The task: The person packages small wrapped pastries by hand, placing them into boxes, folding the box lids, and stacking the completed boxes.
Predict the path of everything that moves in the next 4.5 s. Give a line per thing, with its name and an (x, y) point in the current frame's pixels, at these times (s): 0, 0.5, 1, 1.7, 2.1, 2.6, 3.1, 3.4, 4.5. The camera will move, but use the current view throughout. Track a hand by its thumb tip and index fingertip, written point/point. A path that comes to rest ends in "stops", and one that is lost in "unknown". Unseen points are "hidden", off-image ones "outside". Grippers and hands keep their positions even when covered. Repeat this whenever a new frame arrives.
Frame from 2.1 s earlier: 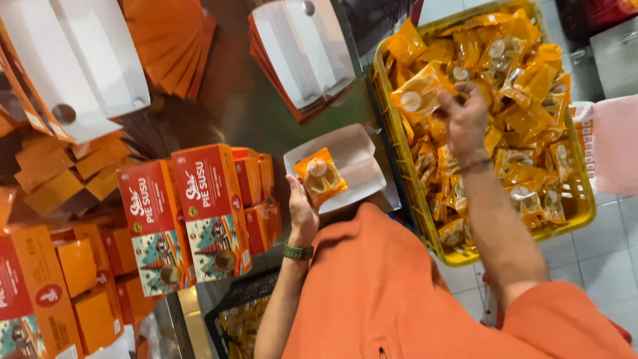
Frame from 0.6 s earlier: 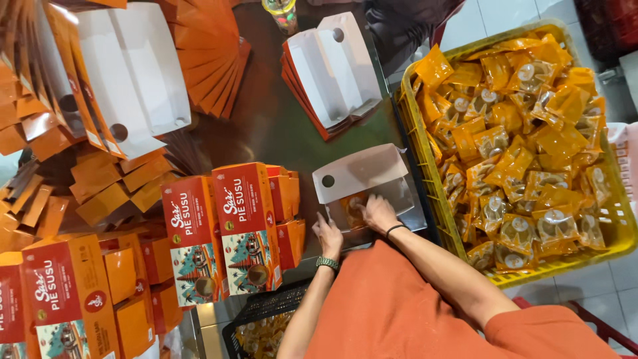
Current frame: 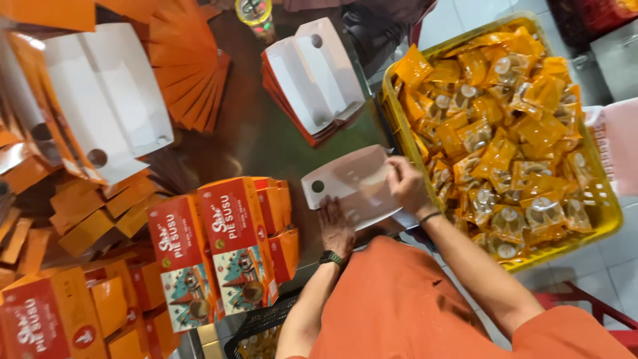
red and orange Pie Susu box with white interior: (353, 189) (355, 191) (346, 194) (340, 193) stops
small bunch of orange wrapped pastries: (336, 215) (331, 211) (322, 217) stops
small bunch of orange wrapped pastries: hidden hidden hidden (430, 158) (399, 168) (348, 212) (364, 184) (364, 188) (350, 212)
left hand: (354, 216)/(336, 199) (347, 215)/(337, 200) (356, 211)/(346, 203) (429, 143)/(435, 132) (402, 160)/(404, 162) (329, 197)/(344, 199) (334, 185)/(357, 166) (349, 184)/(352, 171) (370, 209)/(361, 188)
right hand: (391, 170)/(385, 164) (432, 137)/(440, 96) (445, 127)/(450, 104) (464, 168)/(468, 148) (421, 164)/(431, 167) (434, 127)/(448, 121) (386, 165)/(390, 166) (366, 179)/(377, 164) (475, 149)/(493, 132)

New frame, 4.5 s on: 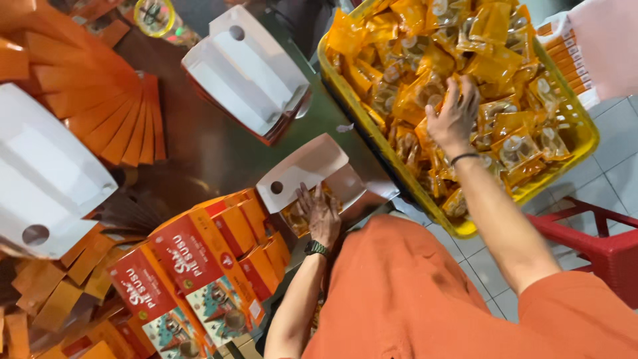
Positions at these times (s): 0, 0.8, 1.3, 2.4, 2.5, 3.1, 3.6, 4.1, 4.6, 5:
small bunch of orange wrapped pastries: hidden (394, 76) (368, 123) (316, 204) (318, 200) (327, 177) (336, 190) (336, 191) (338, 195) (344, 186)
orange wrapped pastry: hidden (450, 81) (410, 111) hidden hidden hidden hidden hidden hidden hidden
orange wrapped pastry: hidden hidden hidden (426, 97) (415, 103) (331, 175) (336, 190) (336, 191) (338, 195) (344, 186)
left hand: (338, 196)/(323, 178) (389, 77)/(383, 71) (374, 134)/(358, 120) (293, 200)/(309, 191) (294, 198)/(311, 185) (311, 184)/(308, 167) (318, 211)/(292, 199) (316, 214)/(292, 202) (317, 217)/(290, 205) (283, 215)/(275, 213)
right hand: (425, 109)/(438, 87) (444, 87)/(452, 92) (416, 113)/(406, 116) (417, 102)/(417, 78) (423, 98)/(409, 84) (334, 165)/(343, 157) (336, 191)/(344, 179) (340, 196)/(343, 170) (340, 212)/(330, 194) (356, 153)/(345, 163)

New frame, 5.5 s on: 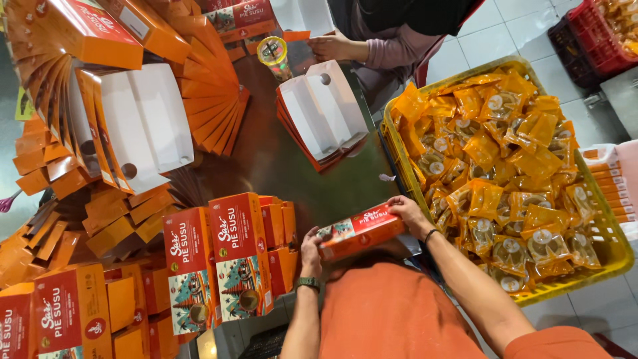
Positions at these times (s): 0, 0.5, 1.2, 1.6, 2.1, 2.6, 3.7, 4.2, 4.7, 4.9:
red and orange Pie Susu box with white interior: (359, 231) (360, 236) (332, 194) (202, 241) (211, 240) stops
red and orange Pie Susu box with white interior: (323, 110) (323, 110) (323, 110) (323, 110) (318, 115) (321, 113) (360, 215) (354, 213) stops
nested stack of open boxes: (319, 117) (319, 117) (319, 117) (319, 117) (319, 117) (303, 127) (323, 147) stops
small bunch of orange wrapped pastries: hidden hidden hidden hidden hidden hidden hidden (438, 165) (438, 174) (411, 192)
left hand: (322, 239)/(316, 227) (356, 258)/(340, 226) (281, 270)/(253, 252) (271, 292)/(248, 270) (264, 309)/(251, 294) (264, 329)/(268, 317) (386, 219)/(381, 214) (434, 178)/(432, 179) (416, 166)/(422, 175) (403, 187)/(388, 184)
right hand: (386, 211)/(385, 201) (377, 251)/(370, 217) (368, 232)/(350, 175) (245, 264)/(210, 229) (286, 146)/(293, 139) (320, 147)/(316, 143) (451, 205)/(454, 198) (443, 173)/(449, 166) (465, 174)/(461, 174) (422, 199)/(424, 187)

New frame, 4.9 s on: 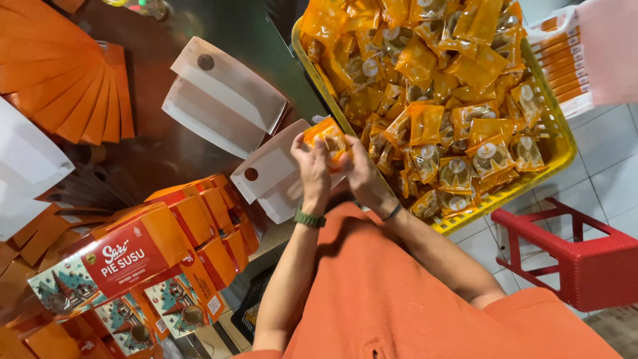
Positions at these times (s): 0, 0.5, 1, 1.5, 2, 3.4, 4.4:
red and orange Pie Susu box with white interior: (281, 172) (281, 172) (281, 172) (281, 172) (281, 172) (281, 172) (293, 168)
small bunch of orange wrapped pastries: (327, 143) (309, 160) (324, 182) (330, 200) (288, 192) (288, 186) (278, 194)
left hand: (317, 139)/(305, 135) (297, 165)/(297, 161) (318, 194)/(310, 182) (342, 206)/(337, 192) (291, 194)/(267, 174) (278, 190)/(267, 180) (298, 196)/(289, 185)
right hand: (336, 154)/(340, 134) (308, 168)/(325, 140) (327, 167)/(326, 154) (326, 172)/(316, 160) (398, 78)/(413, 45) (281, 193)/(294, 178) (310, 183)/(304, 184)

